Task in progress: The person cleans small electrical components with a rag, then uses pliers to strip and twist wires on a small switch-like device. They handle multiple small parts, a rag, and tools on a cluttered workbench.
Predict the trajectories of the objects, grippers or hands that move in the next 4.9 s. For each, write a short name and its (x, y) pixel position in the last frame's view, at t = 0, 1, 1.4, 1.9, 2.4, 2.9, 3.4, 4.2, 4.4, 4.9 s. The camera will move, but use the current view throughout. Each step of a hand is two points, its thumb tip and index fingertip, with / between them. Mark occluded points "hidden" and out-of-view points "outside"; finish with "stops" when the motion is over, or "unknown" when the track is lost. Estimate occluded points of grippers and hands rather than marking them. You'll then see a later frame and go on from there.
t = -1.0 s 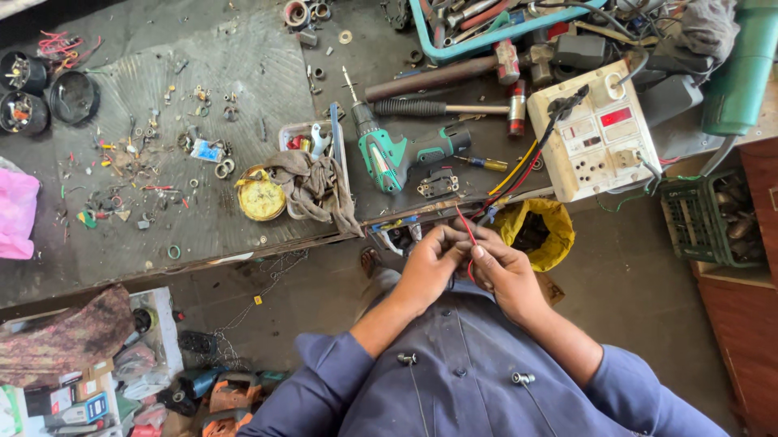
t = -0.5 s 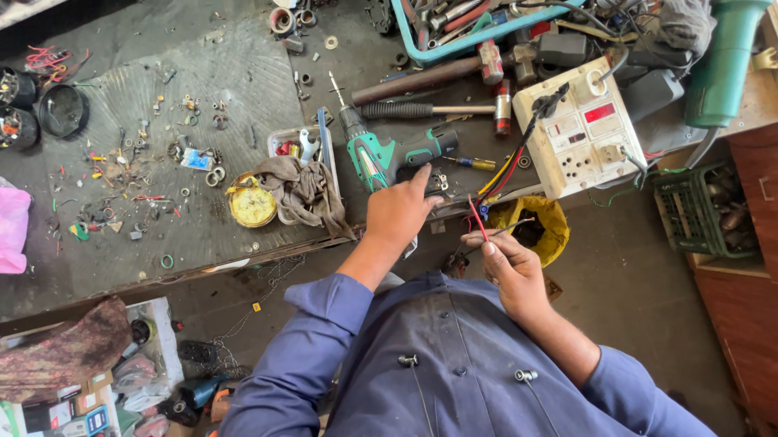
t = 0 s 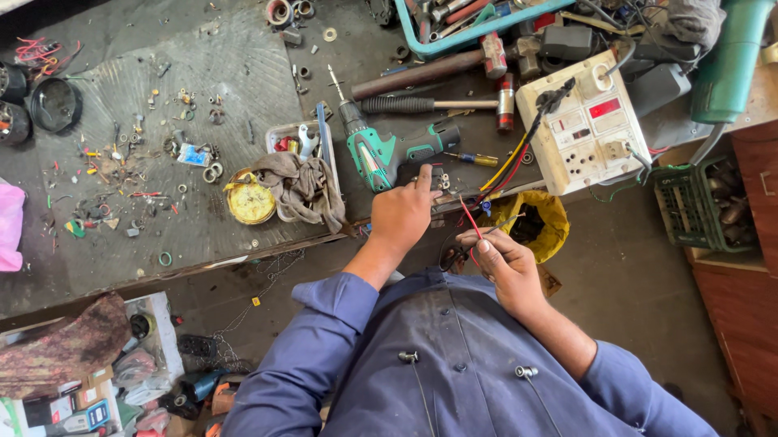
red and black test leads with plug: (480, 237) (478, 226) (455, 239) (448, 232) (463, 216) (461, 217) (452, 231) (430, 277) (426, 281) (415, 281)
left hand: (441, 188)/(427, 159) (440, 198)/(418, 164) (440, 235)/(459, 240) (431, 236)/(435, 236) (389, 235)/(392, 229) (393, 238)/(396, 231) (418, 240)/(431, 232) (398, 249)/(406, 247) (391, 254)/(399, 256) (397, 250)/(412, 251)
right hand: (479, 239)/(462, 239) (471, 229)/(458, 226) (454, 241)/(440, 251) (447, 238)/(436, 237) (459, 217)/(453, 220) (457, 218)/(450, 222) (455, 247)/(442, 236) (553, 109)/(572, 96) (552, 97)/(578, 99) (449, 260)/(450, 222)

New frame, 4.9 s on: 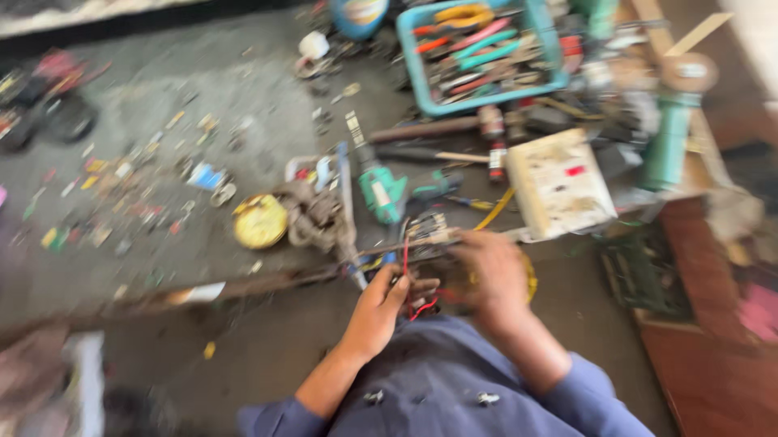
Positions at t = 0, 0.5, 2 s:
red and black test leads with plug: (419, 308) (296, 365) outside
left hand: (403, 279)/(414, 282) (207, 298)/(259, 302) outside
right hand: (453, 290)/(458, 253) (303, 395)/(314, 368) outside

